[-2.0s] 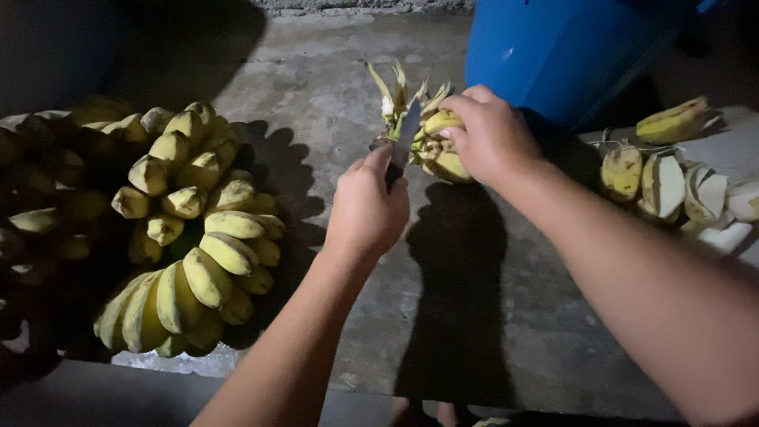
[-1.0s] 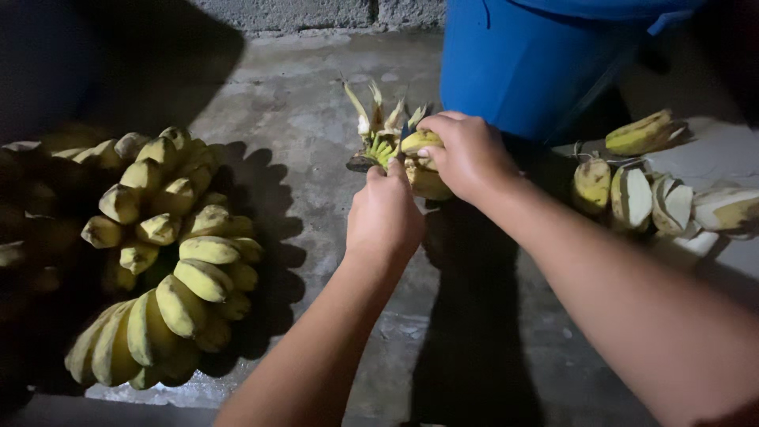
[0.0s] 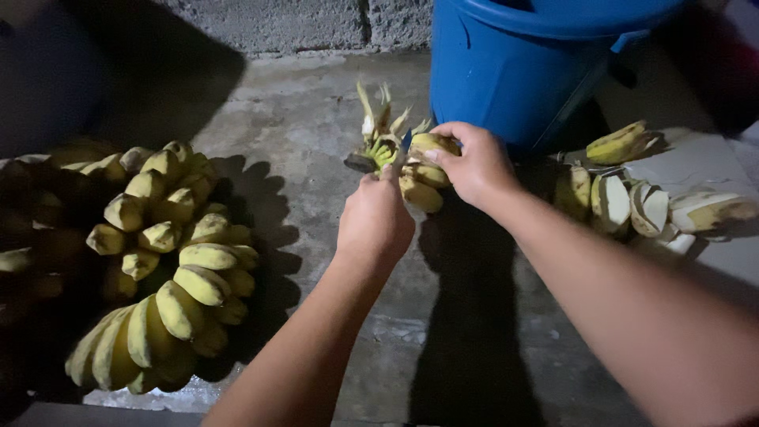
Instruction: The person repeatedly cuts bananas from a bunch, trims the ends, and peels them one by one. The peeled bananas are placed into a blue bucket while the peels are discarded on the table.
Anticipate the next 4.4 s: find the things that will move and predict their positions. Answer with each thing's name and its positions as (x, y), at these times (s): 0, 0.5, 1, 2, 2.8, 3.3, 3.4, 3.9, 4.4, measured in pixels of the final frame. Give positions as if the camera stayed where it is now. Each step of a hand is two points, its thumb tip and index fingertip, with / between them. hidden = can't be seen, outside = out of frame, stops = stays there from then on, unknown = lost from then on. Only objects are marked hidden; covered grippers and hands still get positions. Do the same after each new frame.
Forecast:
black-handled kitchen knife: (400, 159) (397, 170) (397, 176) (438, 212) (437, 240) (452, 241) (454, 240) (454, 244) (453, 249)
short yellow banana: (433, 146) (440, 148) (478, 125) (481, 225) (488, 235) stops
left hand: (390, 201)/(389, 170) (389, 211)/(385, 183) (393, 210)/(390, 181) (446, 230)/(444, 218) (440, 256)/(428, 232) (446, 266)/(453, 238) (447, 267)/(454, 236) (450, 266)/(453, 238) (445, 274)/(447, 247)
right hand: (428, 154)/(435, 135) (445, 149)/(448, 142) (495, 122)/(487, 116) (486, 239)/(494, 217) (480, 245)/(481, 217) stops

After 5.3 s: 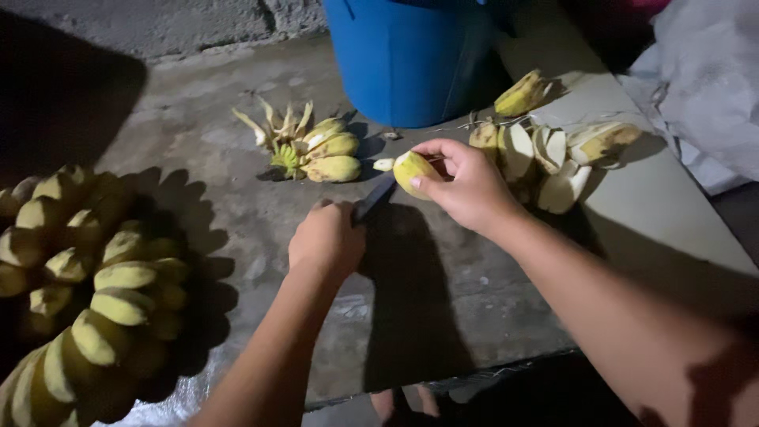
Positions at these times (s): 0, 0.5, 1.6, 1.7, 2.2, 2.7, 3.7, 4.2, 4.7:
black-handled kitchen knife: (368, 202) hidden hidden hidden (357, 196) (357, 156) (377, 144) (379, 138) (378, 123)
short yellow banana: (416, 174) (419, 166) (571, 120) (558, 122) (426, 139) (396, 137) (406, 126) (404, 131) (402, 123)
left hand: (358, 224)/(354, 216) (384, 151)/(390, 160) (469, 142)/(476, 135) (443, 163)/(439, 163) (348, 208)/(342, 206) (358, 179)/(355, 178) (386, 184)/(374, 142) (379, 183)/(372, 141) (375, 172)/(370, 125)
right hand: (412, 180)/(414, 152) (419, 182)/(415, 154) (592, 112)/(588, 101) (578, 113)/(570, 105) (449, 123)/(424, 128) (414, 123)/(396, 125) (422, 100)/(407, 109) (417, 107)/(406, 120) (415, 98)/(402, 113)

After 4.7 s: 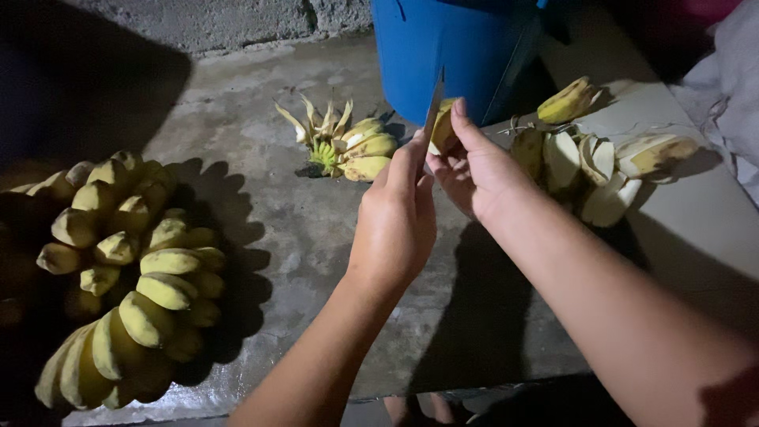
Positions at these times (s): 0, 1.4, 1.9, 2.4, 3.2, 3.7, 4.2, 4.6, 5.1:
black-handled kitchen knife: (431, 125) (410, 78) (412, 82) (401, 70) (370, 127) (392, 178) (387, 212) (371, 230) (371, 230)
short yellow banana: (445, 127) (439, 104) (440, 113) (438, 106) (418, 157) (437, 161) (421, 154) (394, 159) (395, 158)
left hand: (423, 174)/(423, 126) (415, 157)/(413, 103) (413, 163)/(411, 106) (413, 152)/(409, 94) (400, 143)/(400, 160) (398, 198)/(375, 181) (377, 206)/(369, 191) (370, 134)/(381, 145) (370, 143)/(384, 149)
right hand: (461, 102)/(445, 117) (450, 84)/(430, 106) (441, 99)/(428, 93) (448, 96)/(433, 97) (430, 168)/(417, 134) (436, 153)/(431, 131) (424, 143)/(415, 127) (392, 169)/(391, 135) (399, 175)/(394, 130)

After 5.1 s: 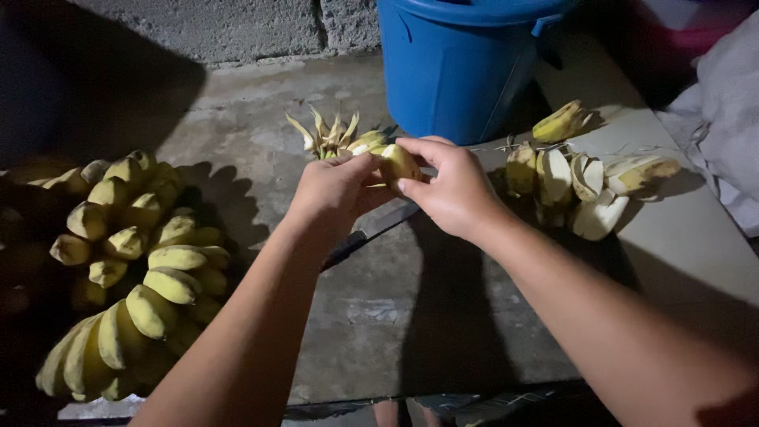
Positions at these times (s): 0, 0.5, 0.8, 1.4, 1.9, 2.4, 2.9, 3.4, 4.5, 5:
short yellow banana: (397, 167) (403, 162) (404, 163) (412, 158) (408, 163) (403, 168) (402, 174) (403, 174) (416, 155) (413, 155)
yellow banana peel: hidden hidden hidden hidden hidden (382, 155) (379, 161) (372, 161) (405, 143) (419, 148)
left hand: (374, 152)/(387, 158) (374, 152)/(393, 157) (381, 155)/(384, 160) (404, 140)/(412, 151) (395, 161)/(403, 159) (390, 171)/(378, 160) (385, 164)/(387, 161) (380, 168)/(386, 160) (430, 165)/(406, 163) (434, 181)/(404, 174)
right hand: (401, 183)/(398, 141) (401, 182)/(393, 136) (421, 179)/(399, 136) (415, 156)/(406, 133) (419, 150)/(401, 141) (406, 161)/(395, 162) (417, 167)/(400, 164) (413, 169)/(400, 159) (424, 161)/(418, 151) (426, 161)/(417, 149)

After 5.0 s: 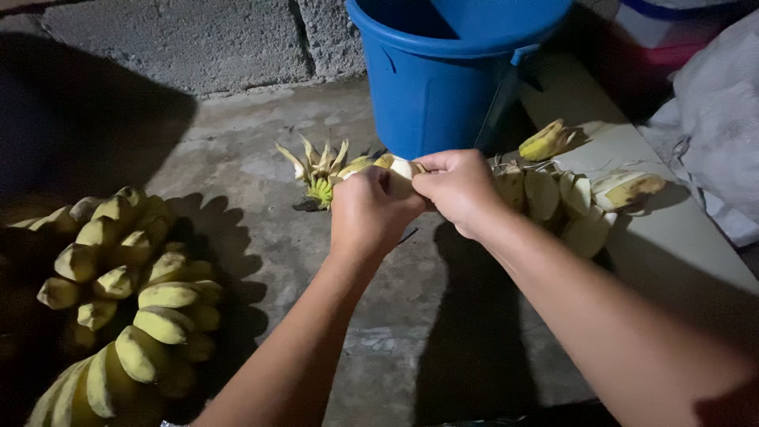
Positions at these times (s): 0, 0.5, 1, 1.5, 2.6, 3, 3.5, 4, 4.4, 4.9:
black-handled kitchen knife: (404, 235) (404, 235) (404, 235) (404, 235) (404, 235) (404, 235) (404, 235) (404, 235) (404, 235) (342, 248)
short yellow banana: (401, 176) (394, 187) (382, 179) (414, 155) (437, 96) (433, 14) hidden hidden hidden hidden
yellow banana peel: (407, 168) (411, 185) (411, 173) (485, 162) hidden hidden hidden hidden (571, 173) (571, 173)
left hand: (422, 200)/(393, 195) (396, 196)/(393, 190) (374, 178)/(386, 173) (401, 152)/(423, 151) (423, 89)/(443, 83) outside/(439, 19) (424, 16)/(430, 26) (376, 86)/(396, 90) (339, 212)/(333, 208) (332, 270)/(330, 248)
right hand: (414, 181)/(405, 169) (410, 180)/(399, 174) (428, 166)/(424, 164) (508, 162)/(503, 157) (550, 132)/(540, 123) (497, 95)/(485, 100) (490, 79)/(475, 84) (450, 110)/(438, 115) (398, 159)/(392, 161) (379, 180)/(380, 169)

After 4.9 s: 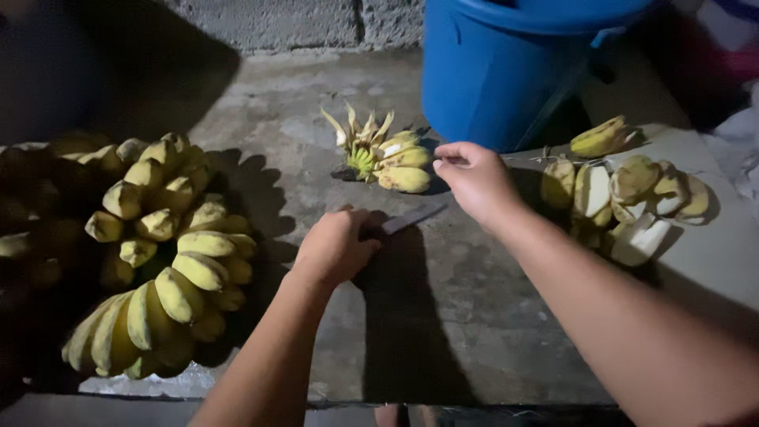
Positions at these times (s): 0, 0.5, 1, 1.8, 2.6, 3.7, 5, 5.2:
black-handled kitchen knife: (391, 225) (339, 185) (360, 190) (368, 197) (370, 189) (367, 192) (372, 195) (373, 196)
brown-spotted yellow banana: (403, 179) (410, 178) (412, 176) (409, 181) (409, 181) (412, 180) (436, 190) (462, 185)
left hand: (374, 247)/(374, 224) (321, 210)/(316, 205) (348, 222)/(349, 192) (356, 246)/(355, 206) (362, 238)/(360, 200) (355, 218)/(359, 201) (354, 225)/(359, 196) (356, 228)/(360, 198)
right hand: (434, 161)/(435, 150) (413, 166)/(419, 149) (396, 186)/(401, 151) (398, 189)/(400, 165) (396, 191)/(395, 167) (399, 191)/(397, 165) (444, 193)/(445, 180) (474, 190)/(475, 177)

